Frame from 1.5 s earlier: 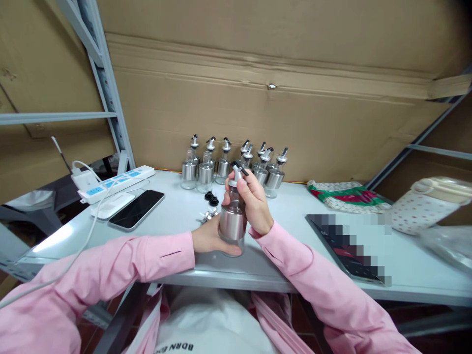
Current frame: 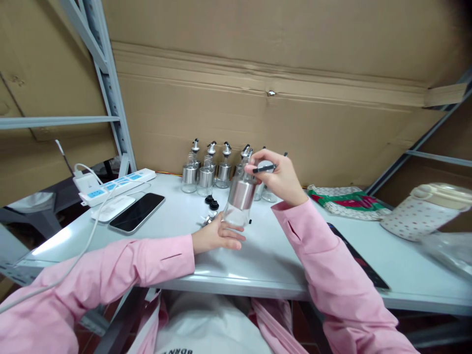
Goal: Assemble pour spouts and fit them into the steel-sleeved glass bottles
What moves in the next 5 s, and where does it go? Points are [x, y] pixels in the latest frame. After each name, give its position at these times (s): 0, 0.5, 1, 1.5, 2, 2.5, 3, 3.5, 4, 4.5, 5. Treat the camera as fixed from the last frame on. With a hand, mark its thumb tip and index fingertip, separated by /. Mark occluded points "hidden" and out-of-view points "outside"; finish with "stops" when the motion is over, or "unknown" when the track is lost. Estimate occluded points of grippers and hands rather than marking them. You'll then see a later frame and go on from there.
steel-sleeved glass bottle: [241, 196] [224, 178] stops
steel pour spout: [257, 169] [233, 161] [234, 167] [233, 216] [228, 215] [228, 218] [225, 222] [228, 226] stops
black spout flip cap: [264, 169] [230, 162] [233, 168] [236, 206] [234, 206] [233, 209] [228, 217] [232, 217] [230, 218] [228, 219] [226, 223]
left hand: [240, 248]/[238, 217] [241, 235]/[240, 223] [242, 233]/[239, 223] [240, 226]/[236, 223] [225, 217]/[227, 231] [235, 234]/[236, 230] [243, 238]/[228, 246] [243, 245]/[228, 255] [240, 243]/[220, 243] [239, 244]/[229, 252] [237, 249]/[227, 250]
right hand: [244, 169]/[250, 170] [230, 162]/[229, 161] [225, 169]/[229, 167] [221, 209]/[224, 207] [229, 213]/[226, 203] [223, 219]/[233, 207] [220, 234]/[227, 213] [224, 231]/[234, 216] [225, 222]/[234, 216] [218, 236]/[229, 217] [223, 242]/[226, 218]

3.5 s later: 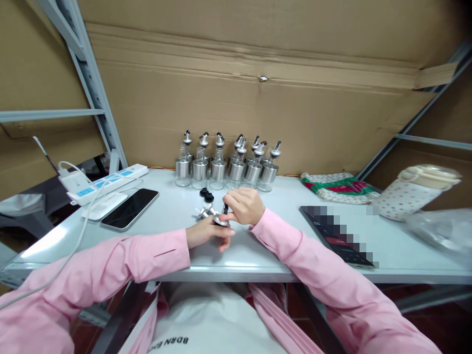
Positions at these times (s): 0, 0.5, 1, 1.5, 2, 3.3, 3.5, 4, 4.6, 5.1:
steel pour spout: [222, 217] [221, 218] [218, 218] [220, 220] [222, 223] [221, 225] [220, 225] [220, 225] [220, 232] [221, 233]
black spout flip cap: [226, 208] [224, 209] [221, 210] [220, 214] [221, 213] [223, 218] [223, 218] hidden hidden hidden
left hand: [237, 234]/[223, 245] [234, 233]/[215, 234] [233, 234]/[224, 243] [231, 239]/[222, 241] [229, 239]/[222, 235] [231, 242]/[217, 240] [228, 240]/[216, 240] [225, 237]/[218, 241] [232, 248]/[224, 248] [234, 249]/[226, 248]
right hand: [217, 223]/[228, 207] [219, 214]/[228, 207] [212, 227]/[223, 208] [217, 233]/[220, 210] [214, 226]/[226, 211] [214, 231]/[228, 215] [215, 228]/[229, 215] [217, 221]/[227, 217] [221, 224]/[227, 222] [222, 225]/[225, 222]

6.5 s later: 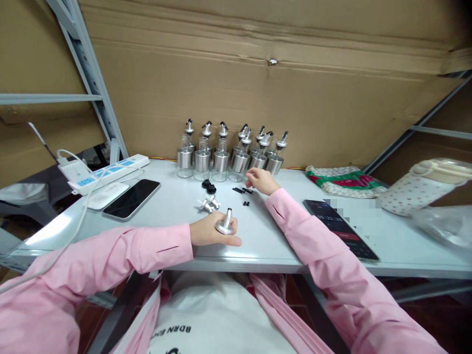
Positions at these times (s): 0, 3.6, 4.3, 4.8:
steel pour spout: [225, 224] [216, 222] [222, 183] [225, 183]
small black spout tip: [229, 208] [228, 214] [230, 180] [233, 179]
left hand: [246, 248]/[226, 237] [211, 216]/[219, 223] [213, 187]/[226, 181] [211, 184]/[228, 179]
right hand: [248, 176]/[245, 178] [271, 306]/[270, 312] [231, 182]/[231, 187] [235, 179]/[238, 192]

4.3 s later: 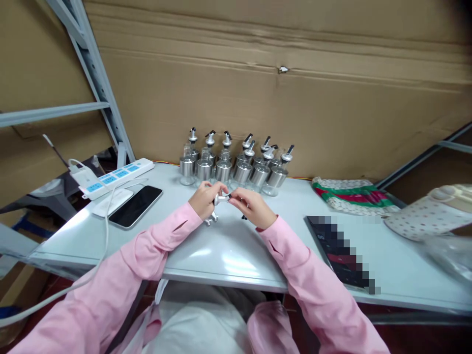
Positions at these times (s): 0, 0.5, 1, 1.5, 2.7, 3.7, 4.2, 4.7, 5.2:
steel pour spout: [221, 198] [225, 198] [209, 186] [208, 187] [226, 198] [223, 207] [240, 193] [224, 200] [227, 203]
small black spout tip: [229, 196] [232, 196] [246, 204] [245, 214] stops
black ribbed rubber stopper: hidden hidden hidden hidden [218, 196] [217, 206] [231, 189] [217, 198] [221, 202]
left hand: [213, 199]/[226, 194] [211, 198]/[228, 194] [210, 191]/[215, 180] [212, 192]/[214, 181] [219, 203]/[220, 193] [217, 210]/[219, 203] [208, 195]/[205, 193] [220, 194]/[218, 203] [222, 197]/[219, 205]
right hand: [229, 199]/[230, 202] [234, 196]/[237, 208] [250, 204]/[246, 204] [245, 211]/[247, 213] [234, 201]/[232, 199] [226, 206]/[233, 219] [238, 197]/[238, 196] [225, 205]/[225, 200] [228, 205]/[229, 201]

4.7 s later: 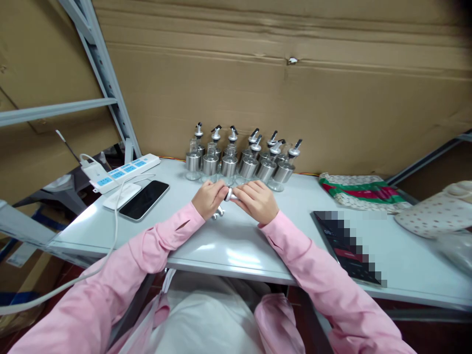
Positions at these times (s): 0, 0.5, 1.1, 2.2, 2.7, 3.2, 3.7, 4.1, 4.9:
steel pour spout: [231, 195] [234, 198] [238, 194] [241, 204] [236, 195] [238, 200] [240, 195] [239, 192] [235, 191]
black ribbed rubber stopper: [224, 193] [228, 197] [232, 194] [236, 203] [231, 195] [231, 199] [235, 193] [234, 190] [228, 188]
left hand: [228, 189]/[225, 197] [230, 191]/[226, 199] [233, 197]/[228, 198] [237, 208]/[230, 202] [229, 187]/[225, 201] [231, 204]/[232, 193] [228, 194]/[235, 192] [228, 193]/[233, 189] [224, 180]/[224, 183]
right hand: [231, 199]/[232, 195] [234, 200]/[236, 196] [242, 194]/[243, 201] [240, 202]/[245, 213] [237, 198]/[237, 197] [239, 194]/[237, 211] [242, 194]/[240, 205] [239, 195]/[238, 203] [238, 196]/[237, 192]

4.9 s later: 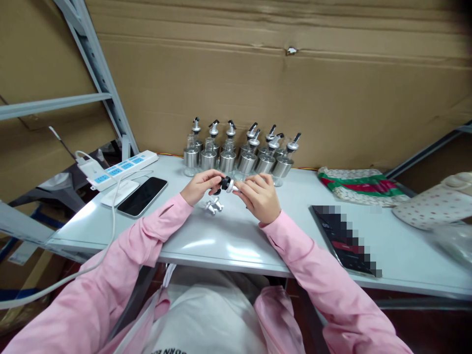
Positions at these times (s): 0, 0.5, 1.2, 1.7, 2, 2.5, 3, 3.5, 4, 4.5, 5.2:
steel pour spout: [232, 186] [240, 181] [221, 205] hidden hidden hidden hidden hidden hidden hidden hidden
black ribbed rubber stopper: [224, 183] [205, 186] stops
steel-sleeved glass bottle: [246, 164] [246, 164] [246, 164] [246, 164] [243, 164] [260, 157] [235, 209] [232, 210] [234, 211] stops
steel pour spout with black cap: [254, 140] [254, 140] [254, 140] [254, 140] [255, 142] [292, 114] [248, 185] [244, 184] [243, 182] [245, 176] [270, 207]
left hand: [221, 175]/[222, 179] [206, 190]/[207, 187] [222, 222]/[227, 198] [222, 222]/[229, 197] [223, 221]/[223, 209] [218, 207]/[215, 180] [248, 224]/[242, 195] [243, 224]/[240, 200] [244, 226]/[240, 203] [246, 228]/[241, 202] [247, 231]/[242, 204]
right hand: [236, 191]/[235, 187] [241, 185]/[237, 184] [222, 213]/[222, 209] [248, 161]/[258, 150] [249, 144]/[258, 135] [283, 126]/[289, 109] [243, 192]/[238, 175] [240, 189]/[234, 180] [243, 188]/[234, 174] [256, 174]/[237, 180] [245, 207]/[248, 197]

